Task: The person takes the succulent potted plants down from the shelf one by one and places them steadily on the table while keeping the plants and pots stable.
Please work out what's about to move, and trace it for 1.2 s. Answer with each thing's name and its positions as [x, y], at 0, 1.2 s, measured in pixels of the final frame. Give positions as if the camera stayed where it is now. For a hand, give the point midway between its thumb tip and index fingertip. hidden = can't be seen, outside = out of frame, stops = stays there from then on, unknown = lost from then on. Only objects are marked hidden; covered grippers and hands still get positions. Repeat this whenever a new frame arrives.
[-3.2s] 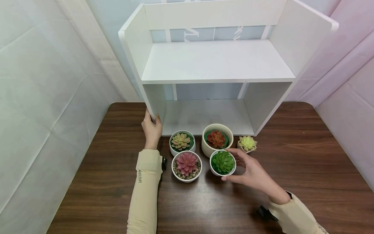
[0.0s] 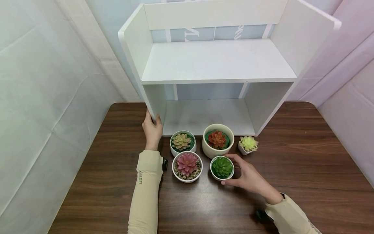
right hand: [226, 171] [237, 162]

